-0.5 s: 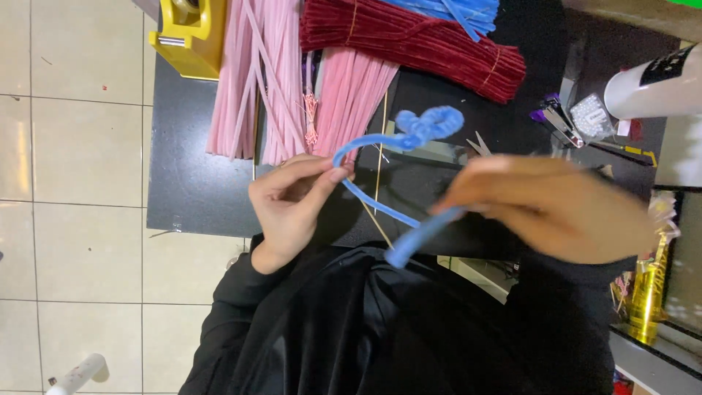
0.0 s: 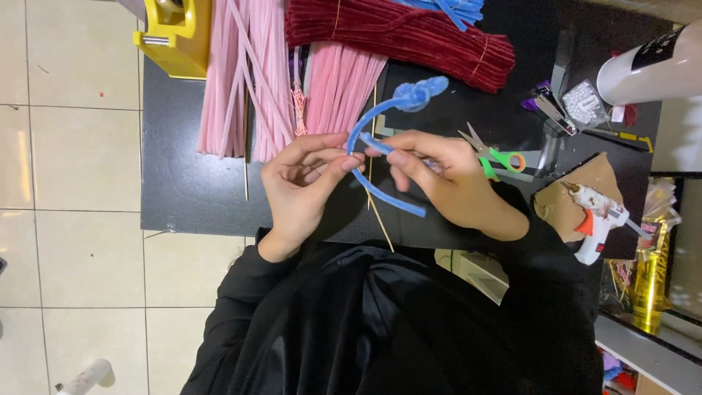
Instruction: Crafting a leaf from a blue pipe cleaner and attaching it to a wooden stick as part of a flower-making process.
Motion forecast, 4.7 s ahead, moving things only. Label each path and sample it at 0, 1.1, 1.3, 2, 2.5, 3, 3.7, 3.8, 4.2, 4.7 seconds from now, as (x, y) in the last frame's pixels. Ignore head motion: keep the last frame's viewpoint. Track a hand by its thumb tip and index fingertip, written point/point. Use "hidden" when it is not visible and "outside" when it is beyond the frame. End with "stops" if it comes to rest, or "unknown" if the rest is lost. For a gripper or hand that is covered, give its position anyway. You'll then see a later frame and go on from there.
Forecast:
blue pipe cleaner with looped end: (371, 114) (395, 136) (397, 140) (387, 127) (417, 164) (424, 176) (411, 150) (409, 151) (406, 141) (407, 147)
plain blue pipe cleaner: (384, 148) (412, 159) (412, 158) (377, 163) (429, 228) (415, 237) (436, 233) hidden hidden hidden
thin wooden stick: (376, 215) (368, 201) (368, 201) (366, 207) (364, 234) (356, 238) (352, 215) (354, 210) (353, 205) (349, 202)
left hand: (362, 160)/(346, 137) (365, 163)/(358, 150) (363, 160)/(361, 150) (365, 156)/(319, 134) (381, 190)/(321, 151) (382, 195)/(328, 165) (370, 160)/(313, 164) (370, 158)/(318, 162) (373, 152)/(361, 122) (375, 140)/(377, 134)
right hand: (392, 155)/(370, 157) (368, 153)/(380, 152) (367, 153)/(378, 151) (373, 160)/(375, 150) (389, 178)/(361, 184) (390, 192)/(382, 181) (371, 173)/(371, 155) (372, 169)/(372, 153) (390, 151)/(382, 131) (386, 139)/(389, 140)

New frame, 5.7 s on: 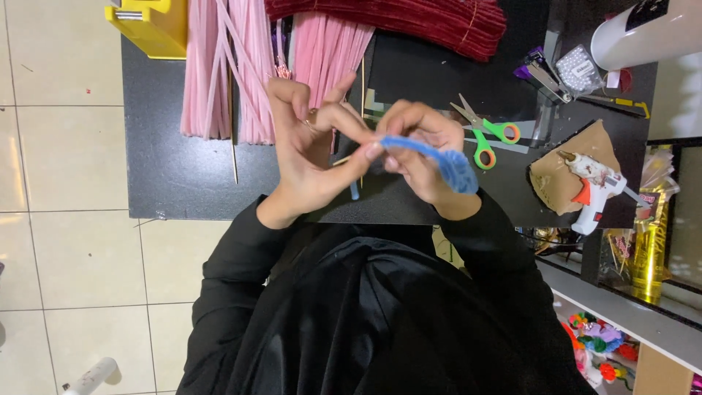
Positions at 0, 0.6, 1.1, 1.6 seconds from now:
blue pipe cleaner with looped end: (410, 145) (378, 182) (380, 118) (406, 199)
plain blue pipe cleaner: hidden (470, 125) (476, 189) hidden
thin wooden stick: (343, 160) (292, 178) hidden hidden
left hand: (379, 146)/(319, 121) (374, 183)/(343, 167) (369, 131)/(324, 125) (376, 196)/(347, 164)
right hand: (383, 147)/(387, 144) (391, 155)/(399, 151) (376, 159)/(376, 154) (392, 181)/(390, 181)

